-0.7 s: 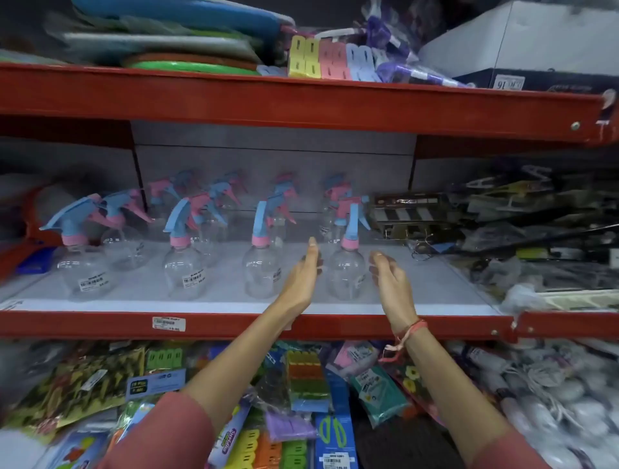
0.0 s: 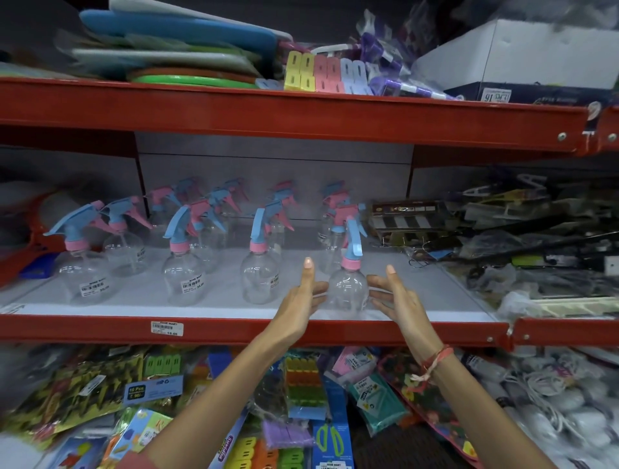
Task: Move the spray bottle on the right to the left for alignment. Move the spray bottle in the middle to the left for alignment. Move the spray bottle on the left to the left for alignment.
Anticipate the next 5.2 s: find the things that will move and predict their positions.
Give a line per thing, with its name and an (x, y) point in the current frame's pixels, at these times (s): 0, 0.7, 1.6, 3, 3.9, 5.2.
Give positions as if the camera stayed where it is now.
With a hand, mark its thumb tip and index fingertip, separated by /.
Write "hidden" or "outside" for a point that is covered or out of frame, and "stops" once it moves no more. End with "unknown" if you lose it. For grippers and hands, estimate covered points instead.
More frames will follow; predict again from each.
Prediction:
clear spray bottle with blue and pink head: (259, 269) (259, 269) (252, 278) (251, 285) stops
clear spray bottle with blue and pink head: (183, 270) (183, 270) (183, 270) (171, 274) (159, 282) (159, 282)
left hand: (310, 261)/(330, 282) (226, 260)/(257, 269) (205, 253)/(236, 273) (100, 240)/(152, 260) outside/(29, 253) outside/(25, 277)
right hand: (388, 268)/(365, 278) (336, 266)/(314, 272) (285, 259)/(276, 272) (176, 254)/(191, 264) (89, 258)/(79, 267) (74, 244)/(108, 253)

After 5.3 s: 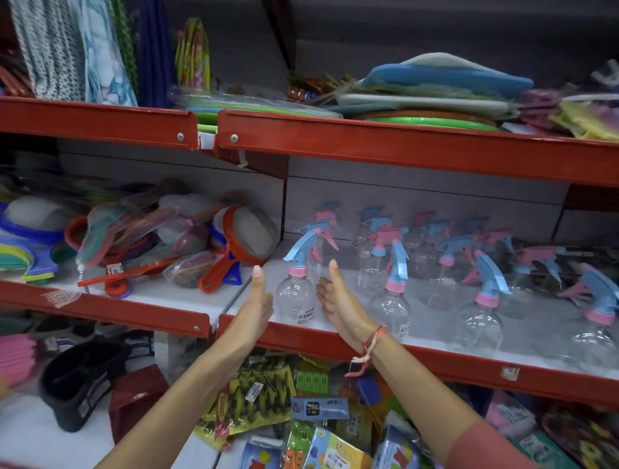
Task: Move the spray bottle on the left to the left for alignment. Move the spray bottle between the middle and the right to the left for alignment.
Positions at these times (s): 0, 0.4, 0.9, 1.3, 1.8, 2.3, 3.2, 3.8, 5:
clear spray bottle with blue and pink head: (481, 323) (481, 323) (481, 323) (481, 323) (481, 323) (481, 323) (481, 323) (480, 320) (498, 323)
left hand: (261, 267)/(276, 294) (267, 261)/(278, 289) (260, 259)/(272, 267) (343, 288)/(360, 303) (379, 283)/(370, 305) (373, 271)/(366, 289) (475, 288)/(464, 314) (479, 283)/(449, 298) (594, 319)/(576, 349)
right hand: (331, 262)/(324, 272) (331, 271)/(320, 283) (352, 279)/(328, 287) (451, 282)/(421, 288) (433, 283)/(410, 295) (444, 294)/(415, 304) (532, 284)/(493, 291) (538, 297)/(493, 304) outside/(581, 317)

